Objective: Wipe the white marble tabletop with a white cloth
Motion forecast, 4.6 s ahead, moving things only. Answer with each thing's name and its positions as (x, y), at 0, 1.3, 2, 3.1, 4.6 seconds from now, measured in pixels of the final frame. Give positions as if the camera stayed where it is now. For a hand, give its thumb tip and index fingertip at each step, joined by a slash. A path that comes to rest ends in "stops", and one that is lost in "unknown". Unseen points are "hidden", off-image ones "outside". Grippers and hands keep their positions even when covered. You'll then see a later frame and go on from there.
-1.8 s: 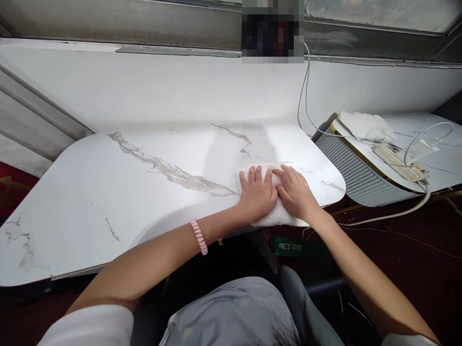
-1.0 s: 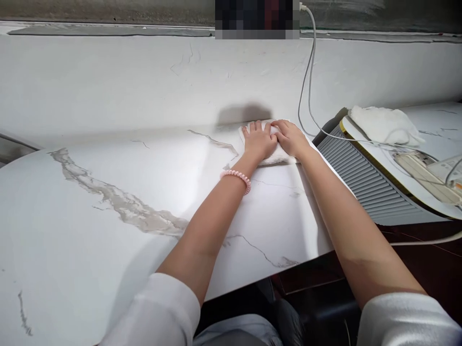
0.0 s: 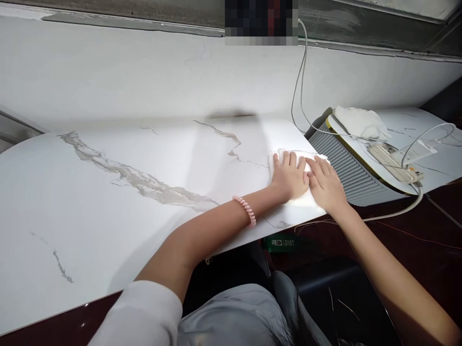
folded white cloth: (303, 185) (244, 131) (234, 207) (190, 140) (121, 175)
left hand: (304, 172)/(302, 159) (242, 120)/(244, 114) (231, 195)/(232, 176) (182, 128)/(186, 119) (108, 166)/(117, 152)
right hand: (309, 172)/(303, 159) (248, 119)/(243, 115) (236, 195)/(232, 174) (191, 126)/(188, 120) (116, 168)/(117, 152)

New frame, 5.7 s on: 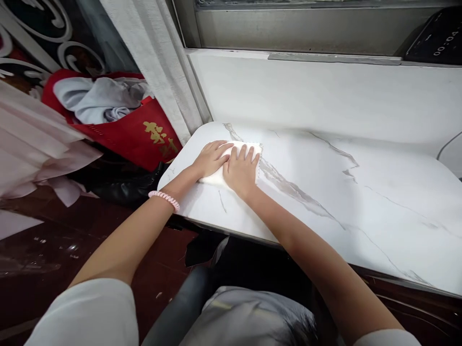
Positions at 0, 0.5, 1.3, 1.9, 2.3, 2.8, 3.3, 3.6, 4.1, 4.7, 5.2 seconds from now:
folded white cloth: (227, 163) (196, 198) (222, 139) (233, 141) (241, 180) (258, 195) (277, 146) (284, 148) (298, 197) (320, 190) (329, 152)
left hand: (228, 155)/(233, 146) (191, 188)/(199, 174) (221, 132)/(224, 126) (231, 132)/(233, 126) (239, 170)/(241, 157) (257, 184)/(257, 170) (277, 135)/(277, 128) (284, 136)/(282, 128) (301, 184)/(297, 170) (324, 175)/(322, 163) (333, 140)/(330, 136)
right hand: (228, 160)/(234, 148) (191, 197)/(200, 175) (224, 134)/(226, 126) (234, 135)/(236, 126) (242, 175)/(243, 158) (262, 191)/(259, 173) (283, 139)/(278, 129) (290, 139)/(285, 130) (305, 193)/(299, 174) (325, 183)/(321, 165) (339, 141)/(329, 134)

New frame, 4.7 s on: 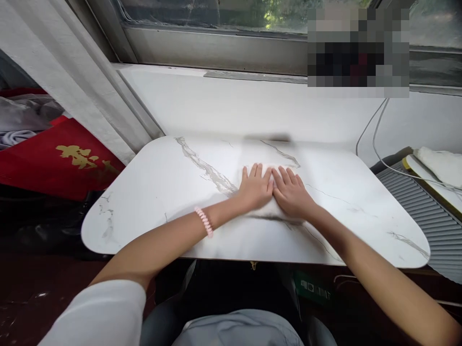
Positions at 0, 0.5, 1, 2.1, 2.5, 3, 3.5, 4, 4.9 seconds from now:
folded white cloth: (271, 194) (277, 157) (286, 161) (321, 190) (319, 163) (329, 174) (380, 238) (354, 187) (329, 173)
left hand: (271, 180)/(270, 169) (278, 146)/(276, 142) (285, 152)/(283, 145) (325, 177)/(322, 168) (321, 153)/(319, 148) (334, 164)/(328, 155) (387, 226)/(374, 206) (356, 174)/(353, 166) (333, 161)/(330, 154)
right hand: (273, 187)/(270, 171) (282, 147)/(275, 142) (290, 153)/(285, 146) (329, 180)/(322, 169) (328, 155)/(319, 148) (336, 166)/(330, 158) (389, 229)/(377, 210) (360, 176)/(355, 165) (336, 164)/(336, 154)

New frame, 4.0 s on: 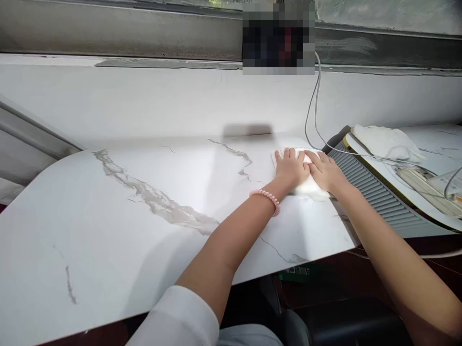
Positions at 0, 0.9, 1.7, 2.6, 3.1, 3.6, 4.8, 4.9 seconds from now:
folded white cloth: (305, 175) (283, 164) (259, 229) (238, 155) (230, 202) (196, 254) (169, 165) (162, 173)
left hand: (304, 162)/(302, 154) (282, 152)/(280, 144) (259, 217)/(258, 195) (235, 143)/(237, 136) (225, 191)/(226, 176) (187, 244)/(192, 217) (161, 155)/(165, 145) (155, 164)/(159, 153)
right hand: (309, 163)/(305, 152) (286, 154)/(286, 144) (264, 215)/(262, 194) (241, 143)/(240, 134) (232, 191)/(231, 173) (198, 242)/(197, 211) (169, 156)/(172, 143) (163, 164)/(168, 150)

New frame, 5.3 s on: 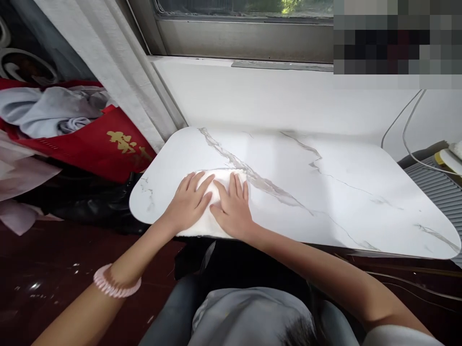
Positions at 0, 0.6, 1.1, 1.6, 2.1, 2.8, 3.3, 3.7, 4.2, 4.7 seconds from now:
folded white cloth: (212, 203) (202, 189) (205, 149) (196, 140) (177, 177) (212, 191) (222, 147) (227, 143) (247, 181) (266, 210)
left hand: (209, 193)/(213, 177) (200, 180)/(204, 167) (203, 140)/(206, 134) (193, 131)/(197, 126) (173, 167)/(179, 157) (213, 182)/(216, 167) (220, 139)/(222, 132) (225, 135)/(227, 128) (245, 172)/(243, 159) (266, 199)/(265, 182)
right hand: (212, 204)/(214, 181) (204, 184)/(207, 169) (206, 142)/(209, 135) (196, 132)/(201, 125) (175, 171)/(184, 156) (216, 183)/(220, 167) (225, 139)/(225, 132) (230, 136)/(230, 128) (250, 173)/(248, 159) (269, 202)/(267, 182)

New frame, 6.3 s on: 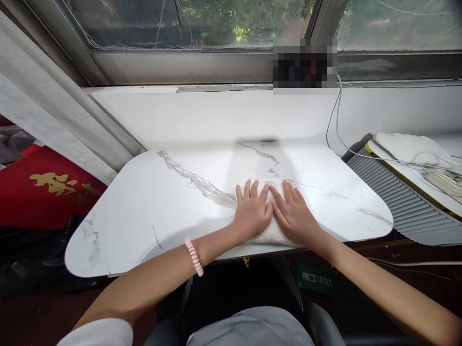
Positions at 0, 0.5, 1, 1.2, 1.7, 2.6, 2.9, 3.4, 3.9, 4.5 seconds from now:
folded white cloth: (271, 213) (277, 200) (269, 156) (269, 155) (300, 188) (310, 172) (309, 157) (321, 163) (348, 211) (308, 186)
left hand: (271, 202)/(267, 186) (275, 188)/(272, 176) (269, 147)/(268, 142) (269, 146)/(267, 141) (299, 177)/(294, 166) (307, 161)/(302, 153) (307, 148)/(303, 141) (319, 154)/(312, 147) (350, 199)/(342, 183) (307, 175)/(303, 165)
right hand: (273, 206)/(269, 187) (278, 191)/(274, 177) (271, 147)/(268, 141) (271, 148)/(268, 140) (299, 179)/(296, 168) (309, 162)/(304, 154) (309, 147)/(303, 141) (321, 155)/(315, 147) (353, 202)/(346, 186) (309, 178)/(307, 166)

